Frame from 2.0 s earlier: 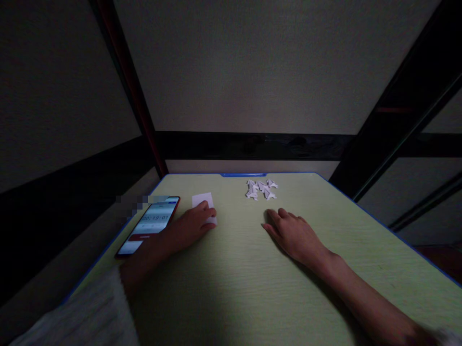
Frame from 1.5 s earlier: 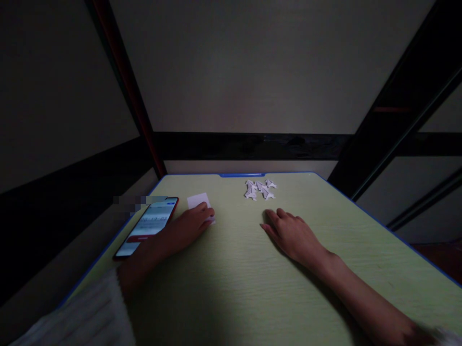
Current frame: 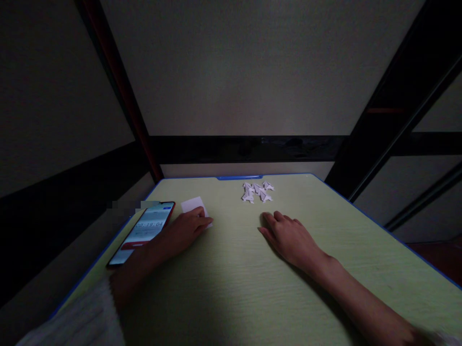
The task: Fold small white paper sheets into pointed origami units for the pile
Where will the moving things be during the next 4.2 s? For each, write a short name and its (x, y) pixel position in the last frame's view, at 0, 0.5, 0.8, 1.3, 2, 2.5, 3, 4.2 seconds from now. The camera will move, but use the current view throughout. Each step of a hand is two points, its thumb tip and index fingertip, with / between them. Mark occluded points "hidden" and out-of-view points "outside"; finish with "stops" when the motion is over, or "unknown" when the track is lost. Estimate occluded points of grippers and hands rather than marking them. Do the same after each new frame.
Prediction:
white paper sheet: (194, 207) (194, 206) (194, 206) (194, 206) (193, 206) (190, 204) (225, 201) (234, 223)
left hand: (209, 224)/(212, 230) (210, 222)/(212, 228) (208, 224)/(212, 224) (207, 223)/(209, 225) (205, 223)/(207, 225) (194, 215)/(195, 220) (204, 206)/(199, 212) (239, 231)/(239, 230)
right hand: (262, 227)/(267, 225) (262, 227)/(266, 225) (262, 227)/(265, 224) (261, 227)/(266, 224) (262, 228)/(266, 224) (262, 228)/(266, 224) (253, 218)/(249, 214) (253, 235)/(251, 238)

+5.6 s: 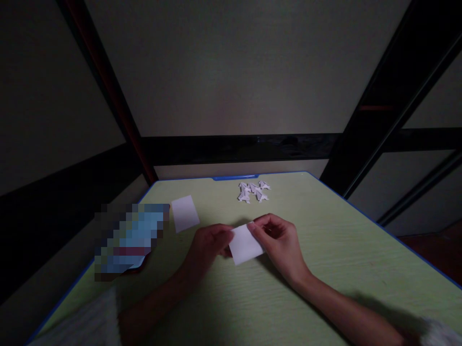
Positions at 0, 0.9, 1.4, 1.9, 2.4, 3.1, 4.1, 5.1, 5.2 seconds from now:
left hand: (234, 233)/(236, 237) (239, 238)/(239, 242) (239, 237)/(238, 242) (238, 235)/(234, 242) (235, 235)/(237, 222) (234, 233)/(236, 222) (235, 235)/(237, 225) stops
right hand: (249, 225)/(252, 231) (249, 225)/(252, 232) (250, 225)/(251, 231) (246, 225)/(250, 221) (244, 227)/(242, 234) (250, 224)/(245, 219) (244, 230)/(247, 234) (243, 234)/(248, 240) (243, 233)/(249, 240)

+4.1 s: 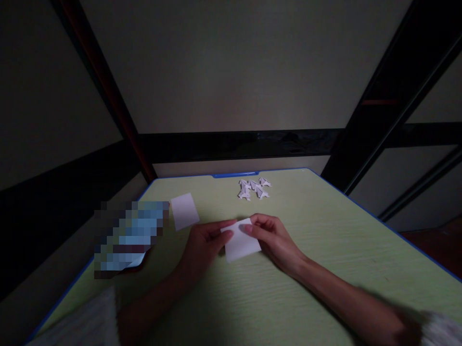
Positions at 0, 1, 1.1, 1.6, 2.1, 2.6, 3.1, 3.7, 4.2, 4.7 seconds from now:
white paper sheet: (241, 240) (244, 242) (244, 242) (243, 242) (243, 241) (243, 239) (243, 238) (246, 251) (238, 238) (234, 225)
left hand: (234, 233)/(237, 223) (236, 235)/(238, 223) (236, 236)/(238, 223) (236, 235)/(238, 223) (235, 233)/(236, 228) (232, 229)/(231, 236) (231, 230)/(230, 236) (240, 243)/(233, 253) (232, 231)/(226, 244) (229, 224)/(225, 240)
right hand: (244, 227)/(247, 232) (243, 231)/(248, 238) (243, 231)/(249, 238) (242, 230)/(248, 237) (242, 231)/(248, 236) (244, 227)/(252, 237) (244, 228)/(252, 237) (240, 237)/(247, 244) (242, 233)/(247, 239) (265, 206)/(269, 210)

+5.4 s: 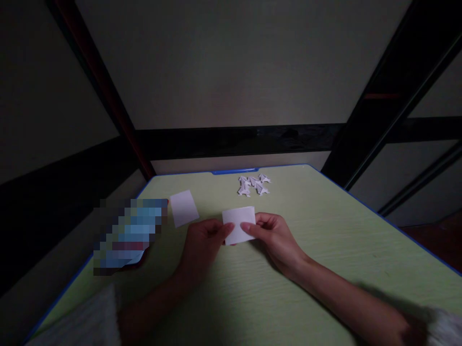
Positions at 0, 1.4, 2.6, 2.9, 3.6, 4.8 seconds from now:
white paper sheet: (239, 225) (246, 235) (228, 254) (235, 252) (263, 256) (228, 245)
left hand: (235, 226)/(230, 242) (245, 239)/(239, 253) (234, 225)/(222, 234) (235, 225)/(228, 235) (237, 238)/(235, 248) (226, 219)/(222, 235)
right hand: (243, 225)/(245, 229) (254, 212)/(260, 227) (247, 236)/(253, 243) (243, 226)/(250, 243) (254, 222)/(264, 234) (243, 234)/(249, 248)

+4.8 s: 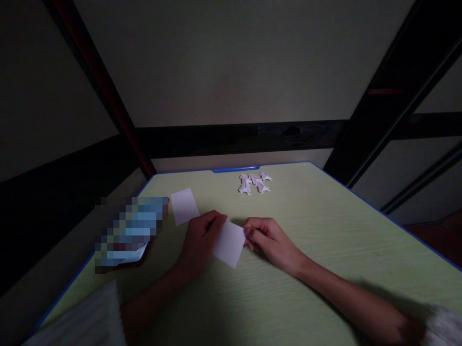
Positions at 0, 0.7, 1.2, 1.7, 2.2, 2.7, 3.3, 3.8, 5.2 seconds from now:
white paper sheet: (229, 243) (238, 224) (237, 211) (245, 211) (250, 217) (250, 217) (250, 218) (248, 217) (251, 227)
left hand: (226, 218)/(222, 234) (227, 207)/(225, 223) (235, 205)/(225, 217) (242, 212)/(237, 219) (243, 212)/(245, 212) (249, 219)/(248, 209) (248, 218)/(249, 208) (245, 217)/(246, 209) (251, 226)/(256, 235)
right hand: (244, 233)/(250, 246) (244, 221)/(253, 232) (257, 211)/(254, 207) (256, 213)/(256, 213) (256, 211)/(259, 213) (257, 211)/(261, 215) (258, 209)/(260, 214) (255, 212)/(257, 210) (253, 217)/(248, 215)

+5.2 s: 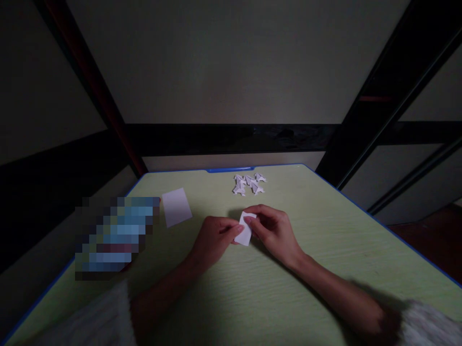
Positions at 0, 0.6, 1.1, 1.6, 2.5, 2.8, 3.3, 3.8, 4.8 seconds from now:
white paper sheet: (245, 229) (243, 226) (246, 229) (242, 225) (245, 244) (245, 246) (258, 237) (239, 231) (224, 220)
left hand: (245, 228)/(249, 236) (241, 225)/(238, 239) (245, 229)/(242, 240) (245, 228)/(241, 241) (249, 229)/(247, 240) (246, 234)/(243, 243) (244, 230)/(244, 240) (234, 210)/(235, 225) (211, 204)/(209, 220)
right hand: (247, 219)/(241, 216) (238, 224)/(249, 229) (246, 214)/(252, 233) (243, 219)/(246, 229) (244, 220)/(246, 240) (244, 223)/(253, 241) (258, 214)/(263, 225) (243, 215)/(251, 233) (244, 217)/(244, 219)

